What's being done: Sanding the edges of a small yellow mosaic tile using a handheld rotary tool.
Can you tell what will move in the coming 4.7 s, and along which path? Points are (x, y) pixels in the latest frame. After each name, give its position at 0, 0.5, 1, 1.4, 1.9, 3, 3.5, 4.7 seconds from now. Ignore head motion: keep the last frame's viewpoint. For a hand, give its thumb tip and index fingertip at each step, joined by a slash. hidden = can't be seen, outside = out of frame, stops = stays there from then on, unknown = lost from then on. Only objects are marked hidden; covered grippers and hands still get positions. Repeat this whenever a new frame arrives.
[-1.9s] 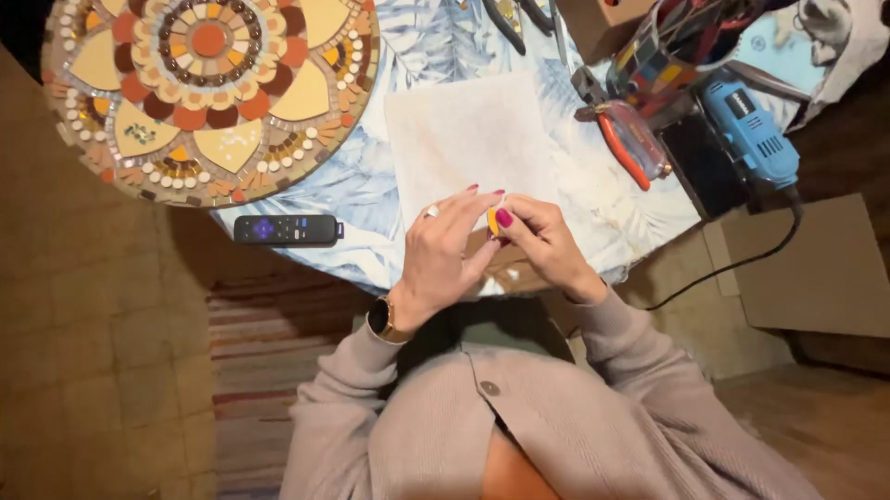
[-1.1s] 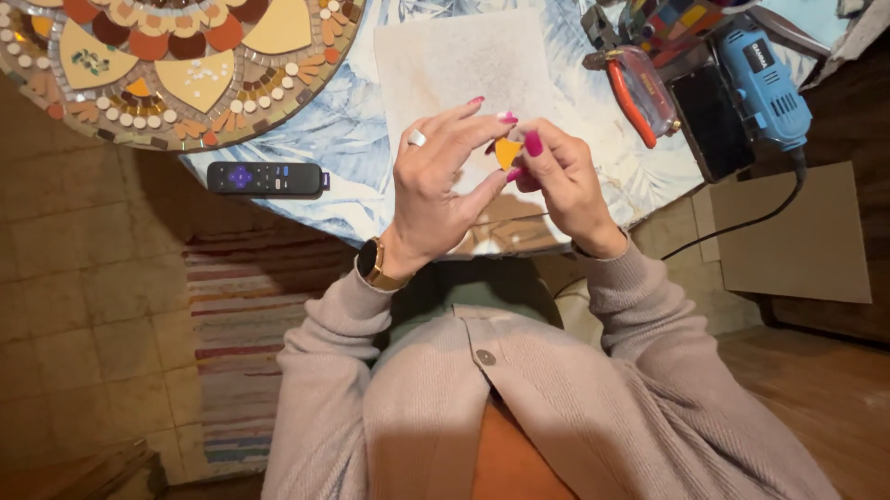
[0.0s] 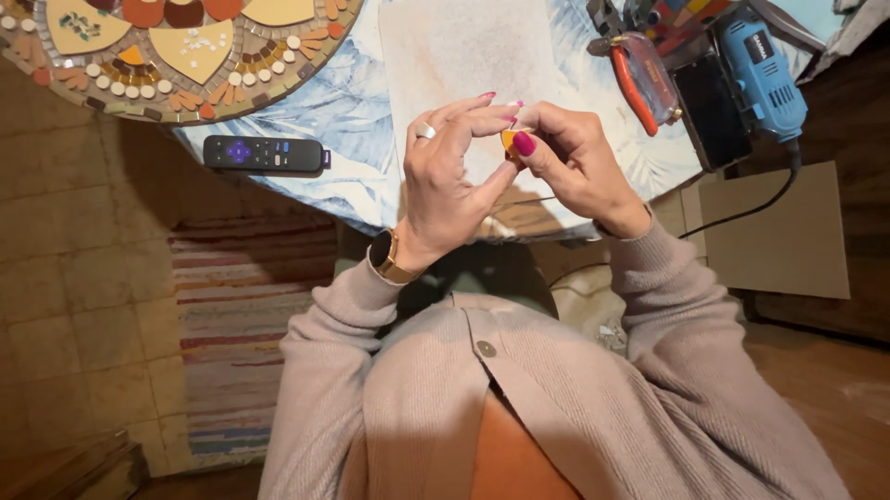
small yellow mosaic tile: (509, 142) hidden hidden hidden hidden (561, 132) (553, 145) (562, 149)
left hand: (516, 160)/(508, 129) (508, 239)/(492, 167) (503, 245)/(503, 171) (505, 249)/(501, 169) (501, 246)/(502, 171) (509, 249)/(506, 166) (508, 246)/(505, 168) (532, 224)/(501, 141)
right hand: (517, 142)/(510, 148) (549, 136)/(551, 131) (439, 16)/(444, 15) (534, 132)/(546, 134) (490, 82)/(504, 82) (563, 126)/(580, 141) (554, 137)/(569, 155) (568, 146)/(577, 155)

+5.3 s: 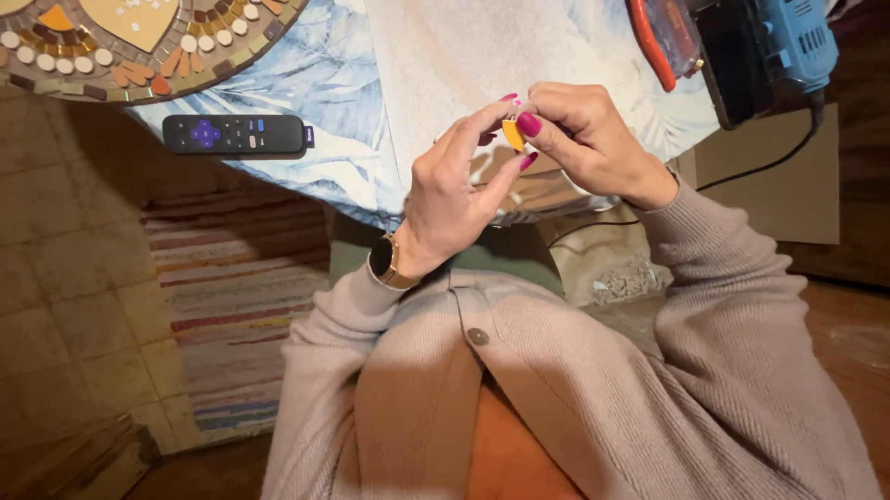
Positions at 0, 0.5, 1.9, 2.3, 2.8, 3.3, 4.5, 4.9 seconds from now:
small yellow mosaic tile: (513, 135) (515, 135) (506, 124) (480, 137) (481, 135) (482, 137) (476, 139) (477, 142)
left hand: (524, 158)/(507, 101) (520, 155)/(511, 105) (508, 154)/(496, 103) (501, 162)/(480, 104) (455, 124)/(470, 154) (461, 134)/(470, 162) (456, 139)/(471, 164) (462, 144)/(472, 167)
right hand: (518, 126)/(509, 139) (522, 125)/(522, 143) (508, 139)/(500, 134) (492, 133)/(503, 147) (490, 124)/(494, 149) (498, 120)/(493, 143) (491, 129)/(486, 163) (483, 142)/(485, 172)

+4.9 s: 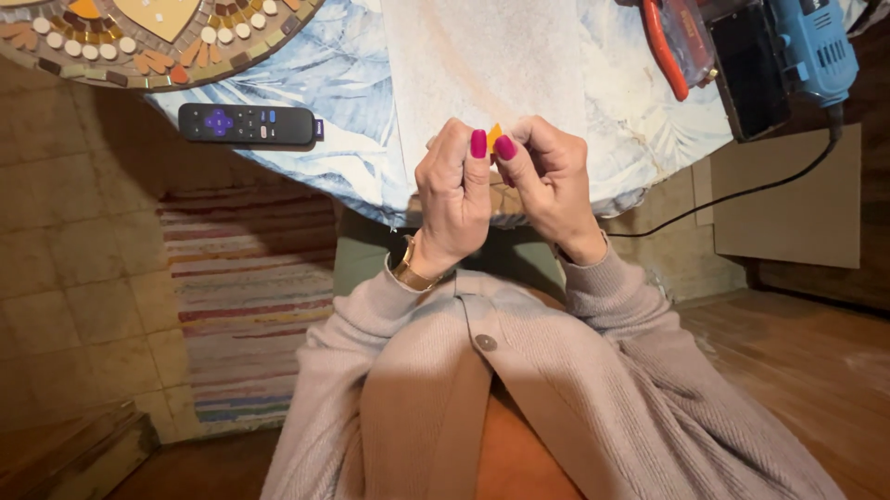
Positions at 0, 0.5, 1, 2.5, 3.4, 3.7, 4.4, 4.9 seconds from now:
small yellow mosaic tile: (494, 139) (500, 148) (510, 150) (508, 150) (501, 126) (495, 126) (491, 146) (504, 130)
left hand: (481, 139)/(488, 163) (494, 146)/(498, 155) (495, 151)/(498, 164) (493, 152)/(497, 158) (443, 155)/(495, 102) (420, 145)/(491, 100) (421, 161)/(489, 102) (494, 180)/(471, 106)
right hand: (500, 140)/(500, 170) (501, 134)/(503, 133) (537, 107)/(507, 139) (528, 114)/(498, 132) (530, 112)/(523, 149) (542, 115)/(507, 137) (533, 119)/(515, 153) (500, 137)/(512, 122)

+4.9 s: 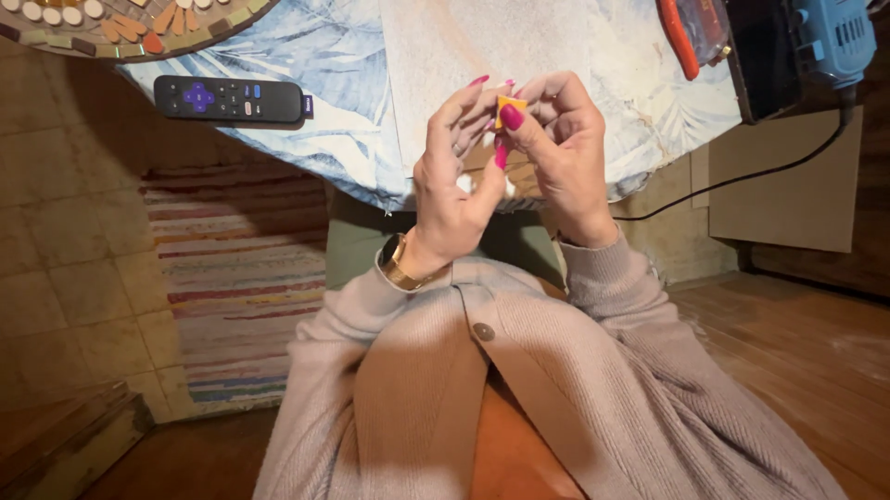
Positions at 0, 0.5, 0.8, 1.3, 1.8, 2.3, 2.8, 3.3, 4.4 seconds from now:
small yellow mosaic tile: (510, 111) (496, 124) (498, 126) (514, 129) (534, 121) (556, 135) hidden hidden (513, 128)
left hand: (498, 164)/(476, 84) (512, 153)/(487, 94) (506, 147)/(495, 100) (517, 149)/(513, 98) (506, 175)/(500, 118) (509, 209)/(503, 145) (500, 214)/(497, 153) (494, 214)/(491, 147) (518, 167)/(504, 99)
right hand: (506, 119)/(519, 102) (507, 121)/(523, 95) (510, 120)/(522, 92) (537, 104)/(508, 115) (544, 119)/(561, 125) (572, 137)/(580, 135) (455, 50)/(475, 56) (602, 135)/(579, 133) (522, 123)/(537, 146)

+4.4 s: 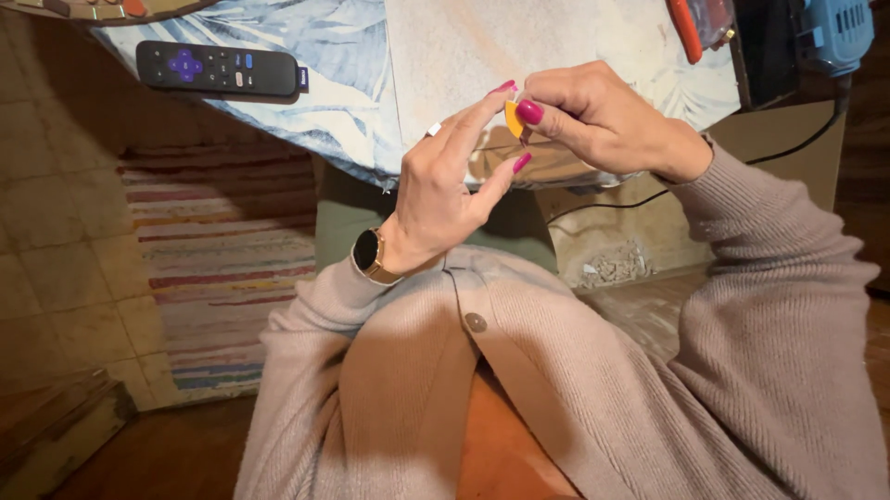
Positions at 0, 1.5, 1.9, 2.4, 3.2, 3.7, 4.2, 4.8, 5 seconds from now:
small yellow mosaic tile: (513, 119) (520, 130) (523, 113) (562, 118) hidden hidden hidden (607, 74) (603, 71)
blue corded rotary tool: (837, 25) (837, 25) (837, 25) (837, 25) (837, 25) (783, 171) outside outside outside
left hand: (517, 161)/(505, 89) (509, 152)/(520, 100) (533, 128)/(551, 84) (574, 136)/(587, 108) (561, 106)/(541, 123) (570, 118)/(547, 127) (545, 60)/(523, 97) (610, 64)/(585, 111) (603, 62)/(581, 109)
right hand: (523, 115)/(538, 139) (528, 125)/(522, 135) (538, 129)/(526, 131) (560, 130)/(556, 144) outside (765, 192)/(777, 192) outside outside (806, 9)/outside

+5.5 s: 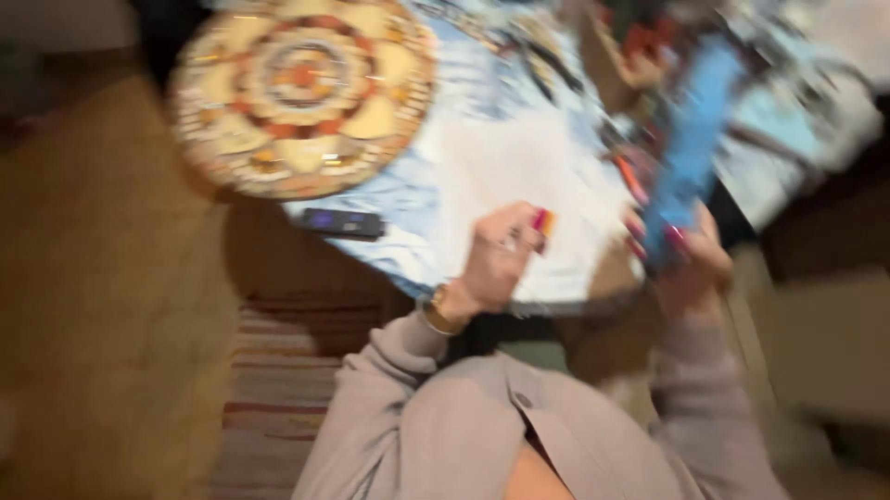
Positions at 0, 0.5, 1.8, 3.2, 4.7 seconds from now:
small yellow mosaic tile: (548, 224) hidden (631, 224) (700, 260) (690, 259)
blue corded rotary tool: (691, 146) (702, 254) (712, 242) (717, 284) (705, 280)
left hand: (542, 218)/(539, 249) (531, 248)/(522, 251) (625, 216)/(619, 246) (692, 242)/(676, 280) (681, 234)/(670, 285)
right hand: (675, 234)/(663, 194) (673, 296)/(673, 238) (707, 287)/(682, 221) (684, 272)/(715, 260) (670, 270)/(703, 255)

